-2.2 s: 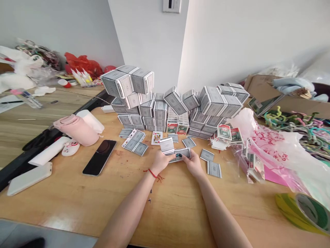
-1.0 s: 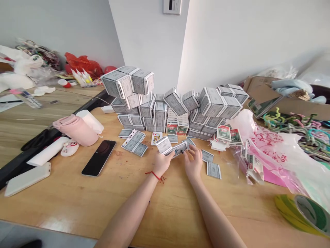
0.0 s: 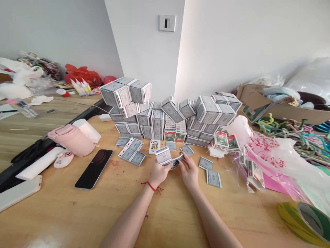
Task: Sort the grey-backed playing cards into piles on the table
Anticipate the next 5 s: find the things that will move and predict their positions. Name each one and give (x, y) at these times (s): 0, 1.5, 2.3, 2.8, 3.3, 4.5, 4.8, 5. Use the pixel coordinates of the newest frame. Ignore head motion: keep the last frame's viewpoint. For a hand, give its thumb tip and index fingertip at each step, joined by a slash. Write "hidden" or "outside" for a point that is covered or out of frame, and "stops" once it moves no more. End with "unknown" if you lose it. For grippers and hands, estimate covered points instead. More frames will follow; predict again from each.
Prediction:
joined grey-backed cards: (169, 158) (176, 166) (173, 165) (172, 164) (172, 165) (174, 170) stops
left hand: (173, 163)/(174, 159) (176, 167)/(179, 162) (177, 162)/(176, 156) (175, 162)/(175, 157) (175, 162)/(175, 157) (179, 167)/(181, 164) (180, 167)/(180, 165) (171, 160)/(171, 165)
right hand: (181, 162)/(182, 152) (186, 159)/(184, 155) (188, 159)/(184, 158) (187, 159)/(183, 158) (185, 159)/(181, 158) (188, 158)/(187, 166) (188, 158)/(188, 169) (189, 158)/(189, 168)

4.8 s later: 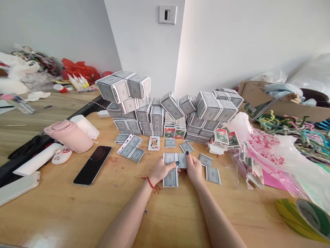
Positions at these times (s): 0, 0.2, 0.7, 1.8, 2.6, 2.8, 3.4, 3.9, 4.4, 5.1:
joined grey-backed cards: (174, 166) (174, 166) (175, 164) (179, 157) (181, 156) (181, 156) (181, 157) (182, 157) (183, 159) (183, 162)
jack playing card: (154, 143) (154, 143) (154, 142) (160, 143) (164, 147) (162, 144) (164, 146) (165, 149) (166, 152) (166, 155)
left hand: (179, 163)/(180, 162) (170, 156)/(171, 161) (159, 150)/(160, 147) (156, 149)/(155, 146) (160, 151)/(157, 146) (158, 150)/(154, 145) (159, 150)/(155, 143) (161, 153)/(159, 144) (161, 155)/(161, 147) (163, 158)/(162, 150)
right hand: (188, 154)/(187, 165) (189, 154)/(188, 165) (189, 154)/(188, 165) (196, 152)/(192, 160) (197, 153)/(193, 160) stops

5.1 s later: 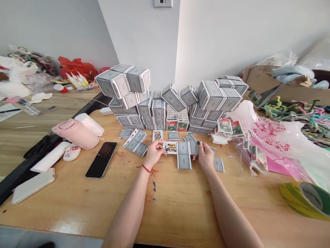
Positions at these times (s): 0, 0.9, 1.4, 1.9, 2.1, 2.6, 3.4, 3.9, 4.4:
joined grey-backed cards: (187, 153) (185, 153) (183, 155) (181, 156) (181, 156) (181, 155) (174, 155) stops
left hand: (167, 150)/(166, 143) (168, 151)/(168, 150) (169, 152)/(167, 152) (170, 153)/(168, 153) (170, 153)/(169, 153) (171, 153)/(171, 151) (166, 149)/(166, 150) stops
right hand: (199, 144)/(198, 149) (191, 147)/(193, 144) (189, 149)/(191, 147) (187, 150)/(189, 148) (187, 150)/(189, 148) (187, 149)/(190, 149) (180, 159)/(181, 144) (178, 160)/(180, 148) (178, 161)/(180, 150)

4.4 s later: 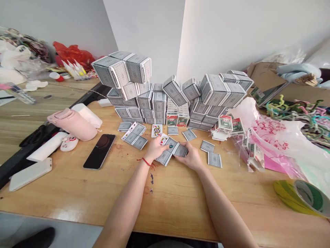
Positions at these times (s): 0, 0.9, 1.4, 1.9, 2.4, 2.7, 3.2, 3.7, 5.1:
joined grey-backed cards: (171, 150) (171, 150) (170, 150) (170, 150) (171, 151) (172, 150) (172, 150) (170, 151) (173, 159)
left hand: (171, 147)/(166, 143) (170, 145)/(168, 140) (171, 144)/(169, 140) (171, 145)/(168, 140) (170, 145)/(167, 142) (169, 145)/(166, 145) (170, 145)/(166, 146) (170, 147)/(170, 144) (173, 152)/(173, 152)
right hand: (176, 156)/(179, 145) (176, 155)/(179, 145) (176, 156)/(179, 145) (175, 156)/(180, 144) (176, 156)/(179, 145) (176, 156)/(179, 145) (177, 156)/(179, 145) (179, 153)/(180, 146) (179, 153)/(182, 153)

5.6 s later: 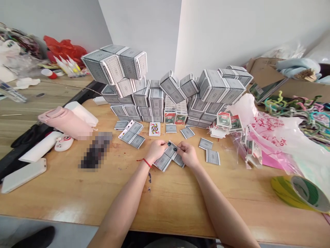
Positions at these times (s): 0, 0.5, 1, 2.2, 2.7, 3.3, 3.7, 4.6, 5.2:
joined grey-backed cards: (169, 156) (170, 154) (172, 150) (175, 145) (175, 143) (182, 136) (179, 139) (183, 137) (182, 137)
left hand: (169, 145)/(165, 150) (171, 143)/(167, 149) (171, 145)/(168, 150) (160, 137)/(160, 132) (157, 136)/(160, 133) (152, 134)/(157, 131) (154, 133)/(154, 127) (152, 131)/(151, 130) (154, 132)/(153, 130)
right hand: (176, 150)/(179, 152) (176, 149)/(179, 150) (179, 147)/(181, 146) (183, 142)/(183, 142) (185, 141)/(184, 141) (187, 142)/(189, 138) (185, 144)/(186, 142) (189, 141)/(193, 140) (188, 142)/(192, 140)

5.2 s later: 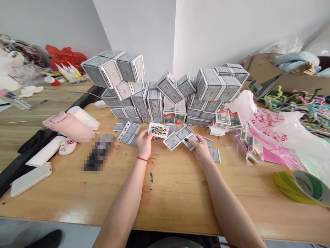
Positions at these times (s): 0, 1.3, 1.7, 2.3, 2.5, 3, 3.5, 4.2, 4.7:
joined grey-backed cards: (181, 136) (190, 134) (189, 137) (195, 135) (195, 135) (195, 137) stops
queen playing card: (158, 130) (172, 139) (173, 139) (172, 138) (176, 141) (176, 143) (176, 145) stops
left hand: (154, 132)/(153, 131) (167, 140)/(165, 141) (169, 141)/(167, 141) (170, 141)/(169, 138) (175, 145)/(173, 142) (174, 145)/(174, 143) (173, 144)/(172, 145) stops
right hand: (188, 141)/(192, 139) (195, 137)/(198, 136) (196, 134)/(196, 133) (201, 133)/(199, 134) (202, 133)/(199, 134) (189, 137)/(187, 134) (189, 137)/(186, 135) (188, 138)/(185, 136) (187, 139)/(183, 137)

